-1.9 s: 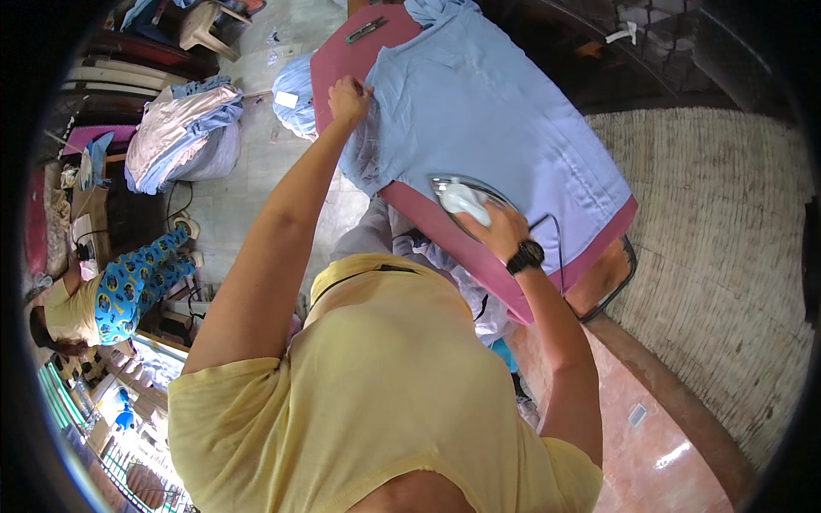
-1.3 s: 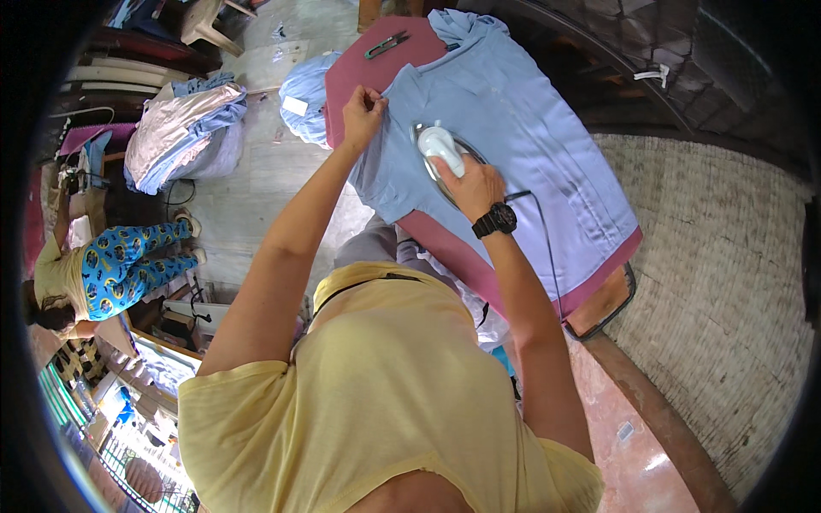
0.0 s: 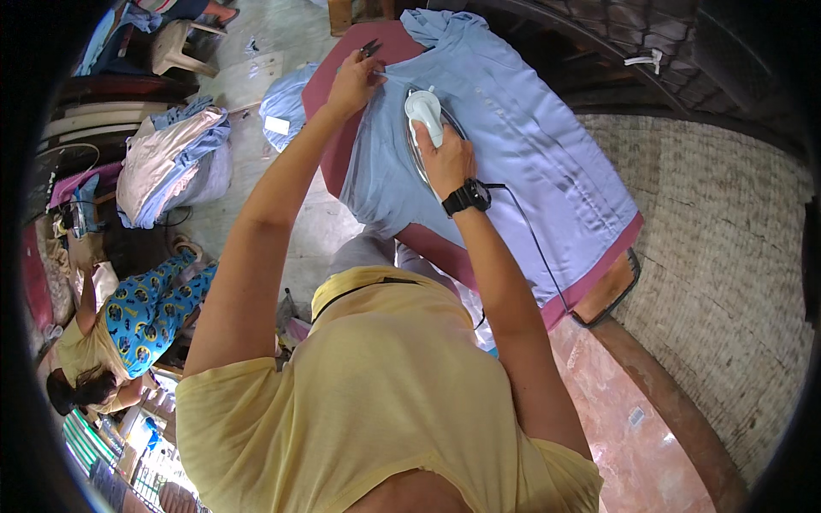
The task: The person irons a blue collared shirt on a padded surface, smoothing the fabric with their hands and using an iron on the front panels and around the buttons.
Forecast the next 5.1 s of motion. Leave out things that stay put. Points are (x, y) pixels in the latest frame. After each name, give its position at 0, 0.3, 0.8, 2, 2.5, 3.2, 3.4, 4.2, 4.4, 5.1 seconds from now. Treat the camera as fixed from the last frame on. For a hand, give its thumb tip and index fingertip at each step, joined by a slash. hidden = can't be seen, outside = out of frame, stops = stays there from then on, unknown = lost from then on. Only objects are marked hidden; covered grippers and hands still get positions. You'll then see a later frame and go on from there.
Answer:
white clothes iron: (430, 128) (452, 156) (446, 132) (407, 116) (389, 115) (423, 153) (418, 150) (454, 191) (460, 180) (473, 204)
light blue buttoned shirt: (494, 147) (497, 147) (505, 148) (506, 162) (485, 139) stops
left hand: (381, 80)/(381, 69) (411, 87)/(412, 76) (391, 88)/(390, 71) (359, 120)/(348, 123) (360, 138)/(330, 135) (345, 142)/(327, 144) (346, 141)/(326, 144) (342, 140)/(322, 144) (342, 139)/(323, 143) (409, 167)/(414, 145)
right hand: (414, 129)/(436, 137) (442, 160)/(458, 167) (436, 124)/(457, 132) (395, 116)/(423, 108) (378, 119)/(403, 104) (416, 160)/(431, 145) (414, 160)/(431, 145) (446, 203)/(466, 191) (457, 195)/(474, 184) (470, 217)/(487, 201)

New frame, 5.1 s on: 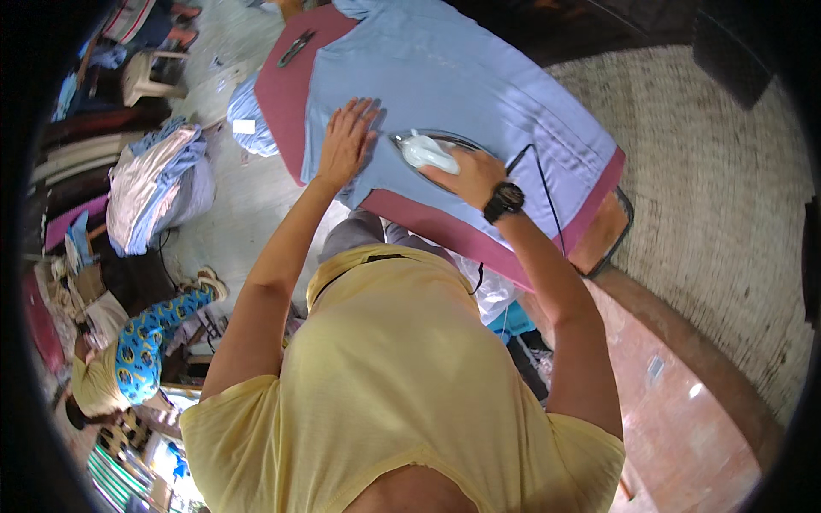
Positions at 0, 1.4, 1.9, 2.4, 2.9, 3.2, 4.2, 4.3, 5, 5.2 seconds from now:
white clothes iron: (434, 155) (550, 210) (545, 254) (560, 224) (514, 168) (433, 117) (384, 99) (385, 101) (610, 252) (599, 242)
left hand: (366, 132)/(368, 109) (483, 202)/(502, 188) (480, 207)/(500, 191) (479, 207)/(499, 192) (387, 127)/(386, 109) (321, 91)/(305, 83) (333, 63)/(326, 66) (334, 62)/(324, 63) (302, 65)/(302, 70) (295, 72)/(295, 83)
right hand: (430, 167)/(449, 152) (571, 207)/(564, 222) (553, 250)/(553, 256) (568, 215)/(568, 220) (506, 174)/(520, 162) (420, 122)/(442, 109) (367, 104)/(394, 98) (369, 106)/(396, 100) (631, 232)/(621, 243) (625, 225)/(619, 236)

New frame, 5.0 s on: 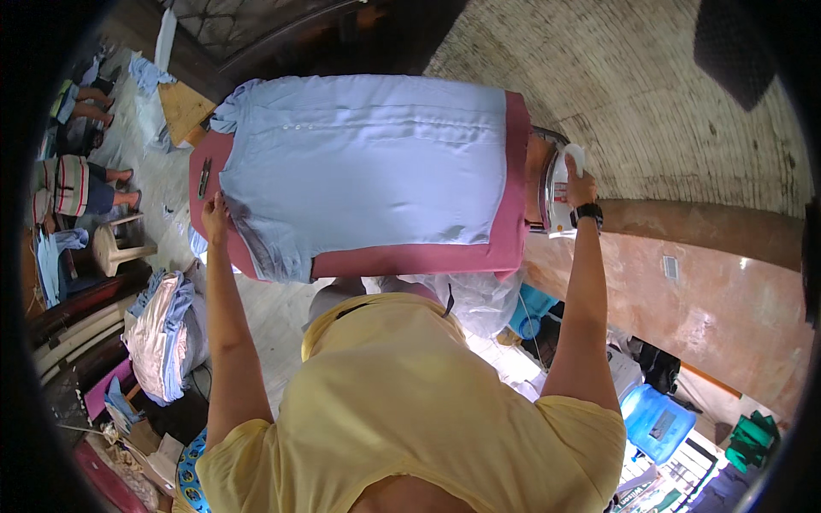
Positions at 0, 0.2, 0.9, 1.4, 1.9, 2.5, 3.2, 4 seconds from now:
light blue buttoned shirt: (366, 160) (366, 160) (361, 164) (361, 161) (373, 171) (376, 200) (371, 190) (376, 192)
left hand: (223, 189)/(226, 193) (221, 198)/(226, 205) (252, 237)/(241, 231) (252, 240)/(247, 249) (258, 260)/(255, 262) (291, 316)/(288, 322) (264, 265)/(255, 262) (293, 106)/(296, 91)
right hand: (567, 158)/(570, 175) (560, 156)/(568, 170) (518, 201)/(537, 202) (486, 218)/(494, 218) (516, 246)/(520, 238) (485, 305)/(490, 307) (496, 226)/(506, 228) (509, 117)/(513, 109)

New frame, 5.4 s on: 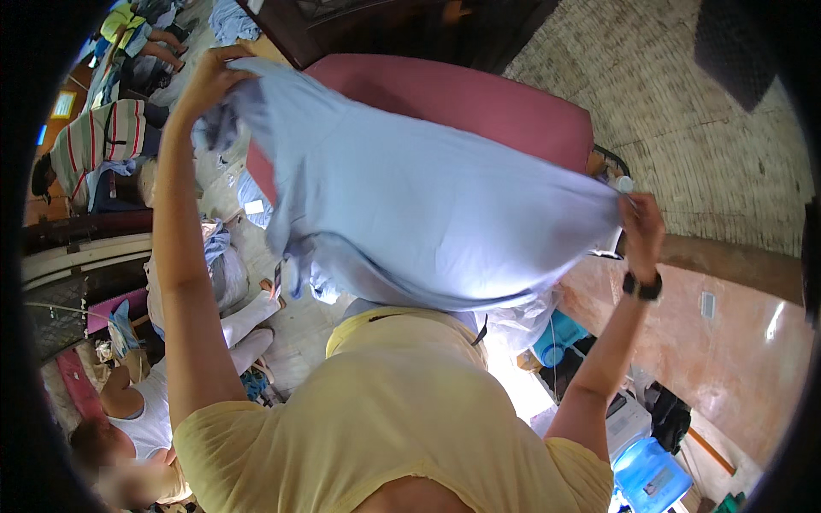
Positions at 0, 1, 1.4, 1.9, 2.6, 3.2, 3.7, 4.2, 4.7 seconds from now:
light blue buttoned shirt: (417, 205) (458, 184) (457, 189) (457, 188) (462, 191) (457, 178) (432, 175) (445, 169) (445, 169)
left hand: (248, 75)/(252, 61) (529, 132)/(531, 116) (540, 136)/(539, 127) (536, 128)/(539, 122) (538, 128)/(547, 129) (518, 115)/(524, 105) (368, 91)/(365, 80) (466, 145)/(473, 118) (544, 186)/(552, 159)
right hand: (622, 203)/(626, 199) (539, 229)/(550, 234) (511, 251)/(526, 255) (504, 249)/(512, 251) (529, 256)/(531, 261) (539, 204)/(550, 193) (515, 152)/(527, 131) (537, 155)/(545, 138) (616, 199)/(620, 212)

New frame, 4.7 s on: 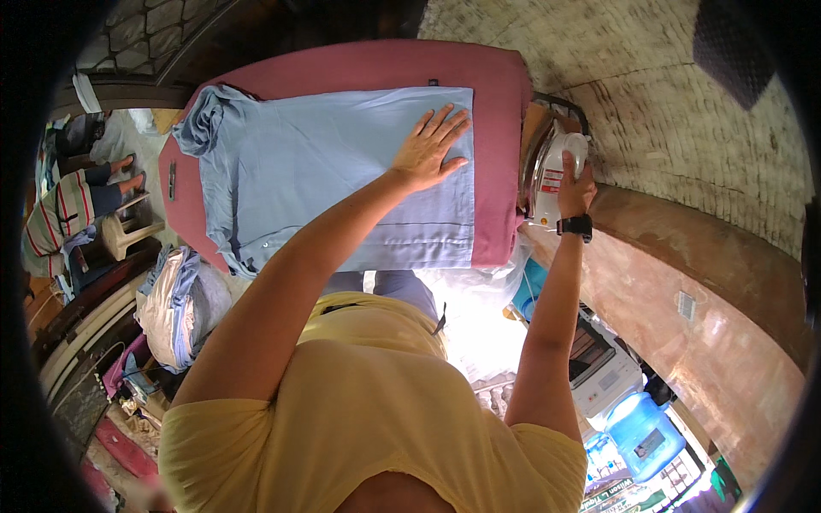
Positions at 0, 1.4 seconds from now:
white clothes iron: (557, 177) (478, 121)
left hand: (466, 158)/(470, 124) (379, 94)/(367, 87)
right hand: (565, 154)/(574, 166) (470, 89)/(502, 111)

